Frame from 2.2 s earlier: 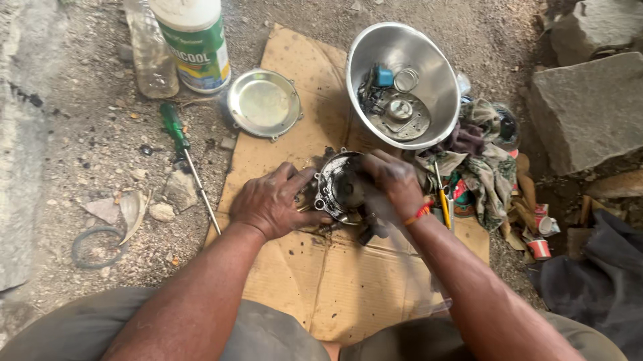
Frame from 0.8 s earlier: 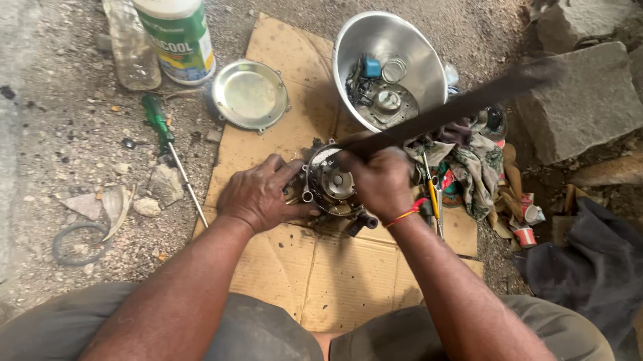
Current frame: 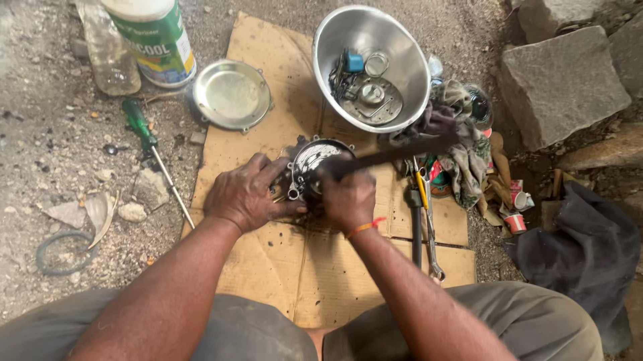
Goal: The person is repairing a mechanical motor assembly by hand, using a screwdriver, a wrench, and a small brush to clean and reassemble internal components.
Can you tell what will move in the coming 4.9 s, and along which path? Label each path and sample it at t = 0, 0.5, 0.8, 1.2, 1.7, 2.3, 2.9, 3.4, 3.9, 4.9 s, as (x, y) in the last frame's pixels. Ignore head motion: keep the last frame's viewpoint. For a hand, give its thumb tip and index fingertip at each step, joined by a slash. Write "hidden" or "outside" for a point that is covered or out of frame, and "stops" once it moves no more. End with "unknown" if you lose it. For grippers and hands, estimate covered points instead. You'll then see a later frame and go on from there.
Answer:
long dark flat metal blade: (390, 156) (383, 180) (385, 181) (392, 165) (390, 150) (394, 144) (401, 140) (392, 148) (393, 131) (380, 130)
right hand: (318, 170)/(325, 168) (312, 173)/(315, 169) (316, 173)/(318, 168) (314, 170)/(315, 166) (316, 168)/(320, 163) (313, 166)/(315, 163) (322, 167)/(325, 162) (317, 175)/(320, 176) (324, 174)/(325, 172) (373, 203)/(372, 201)

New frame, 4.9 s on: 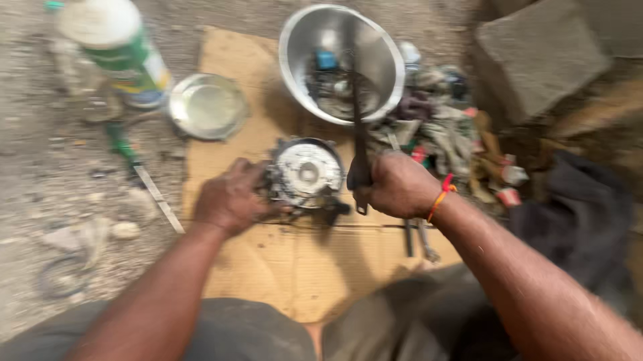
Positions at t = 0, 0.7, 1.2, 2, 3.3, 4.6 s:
long dark flat metal blade: (359, 125) (366, 172) stops
yellow-sleeved screwdriver shaft: (418, 177) (418, 177) (406, 164) (366, 159) (336, 214) (342, 214)
round metal motor housing: (307, 173) (324, 179) (309, 175) (312, 178) (314, 176) (313, 173)
left hand: (295, 218)/(273, 163) (270, 220)/(252, 175) (292, 214)/(267, 160) (292, 226)/(274, 150) (307, 222)/(274, 154) (305, 220)/(274, 150)
right hand: (365, 197)/(365, 195) (414, 179)/(426, 165) (407, 178)/(414, 164) (359, 174)/(355, 176) (320, 213)/(317, 205) (317, 216)/(315, 209)

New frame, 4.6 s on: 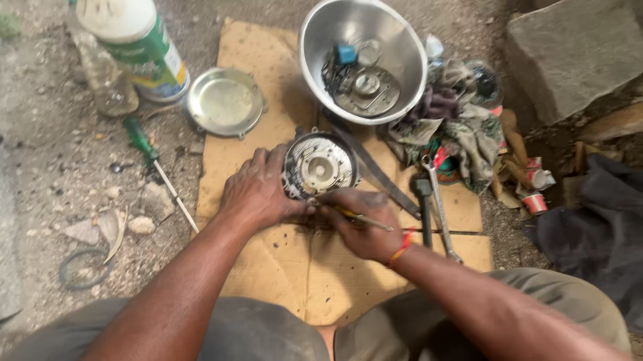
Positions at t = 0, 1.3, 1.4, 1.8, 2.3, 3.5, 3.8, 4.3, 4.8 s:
yellow-sleeved screwdriver shaft: (350, 214) (341, 198) (341, 224) (339, 220) (354, 179) (331, 215) (337, 208) (325, 221) (320, 232)
right hand: (323, 214)/(321, 206) (326, 210)/(314, 189) (318, 210)/(309, 194) (314, 207)/(310, 194) (325, 176)/(322, 172) (316, 207)/(302, 195) (312, 208)/(304, 198) (315, 219)/(299, 203) (310, 226)/(291, 212)

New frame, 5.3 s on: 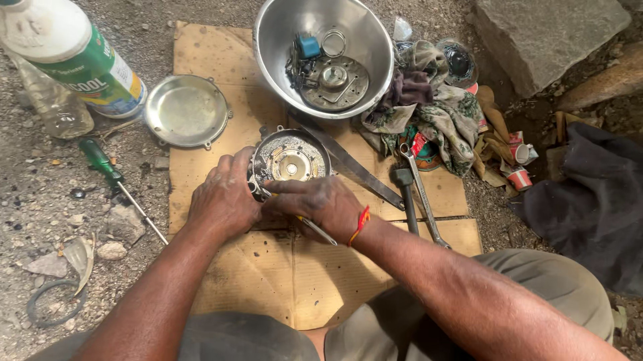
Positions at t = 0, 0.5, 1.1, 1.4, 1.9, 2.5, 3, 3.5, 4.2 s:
yellow-sleeved screwdriver shaft: (302, 219) (303, 179) (301, 189) (308, 175) (310, 168) (318, 156) (317, 159) (310, 172) (311, 173)
left hand: (276, 207)/(251, 149) (285, 216)/(247, 150) stops
right hand: (296, 219)/(267, 206) (278, 184)/(271, 172) (284, 199)/(276, 190) (279, 185)/(274, 176) (289, 175)/(287, 172) (291, 162)/(288, 160) (289, 172)/(287, 169) (285, 179)/(283, 177) (287, 178)/(284, 175)

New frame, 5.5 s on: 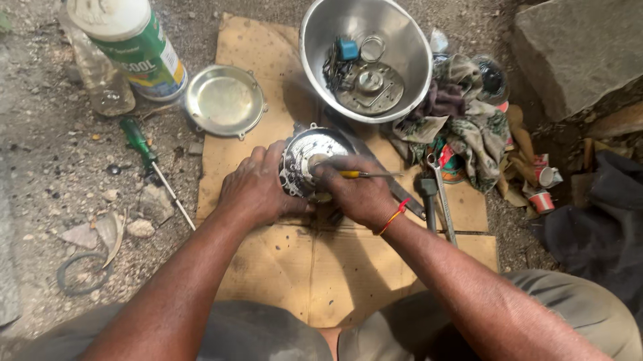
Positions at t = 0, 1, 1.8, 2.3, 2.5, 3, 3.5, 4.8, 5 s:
yellow-sleeved screwdriver shaft: (350, 174) (338, 221) (351, 193) (365, 156) (353, 167) (361, 174) (361, 178) (340, 190) (340, 170)
round metal motor housing: (318, 164) (319, 167) (319, 166) (316, 179) (316, 179) (316, 179) (316, 179) (321, 173) (317, 167)
left hand: (309, 218)/(282, 147) (312, 215)/(278, 145) (309, 214)/(274, 145) (304, 160)/(314, 162) (294, 153)/(301, 155) (156, 127)/(152, 108) (59, 99)/(68, 122) (305, 217)/(281, 146) (305, 216)/(281, 145)
right hand: (317, 178)/(317, 176) (314, 212)/(310, 204) (319, 187)/(313, 177) (372, 138)/(352, 130) (354, 148)/(334, 144) (346, 161)/(337, 160) (342, 163)/(335, 161) (316, 191)/(317, 187) (314, 174)/(318, 171)

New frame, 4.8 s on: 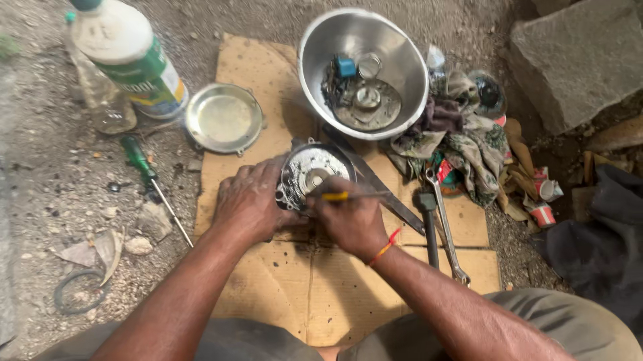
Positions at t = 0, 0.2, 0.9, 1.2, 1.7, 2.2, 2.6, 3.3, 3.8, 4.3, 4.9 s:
yellow-sleeved screwdriver shaft: (337, 197) (336, 176) (348, 171) (349, 175) (350, 168) (339, 171) (322, 182) (327, 183) (325, 172) (333, 176) (349, 165)
right hand: (312, 197)/(314, 194) (311, 181)/(315, 178) (318, 178)/(319, 177) (322, 175)/(323, 175) (315, 166)/(317, 167) (311, 172)/(314, 175) (298, 182)/(297, 176) (297, 189)/(302, 184) (300, 182)/(308, 182) (299, 180)/(300, 173) (322, 158)/(325, 155)

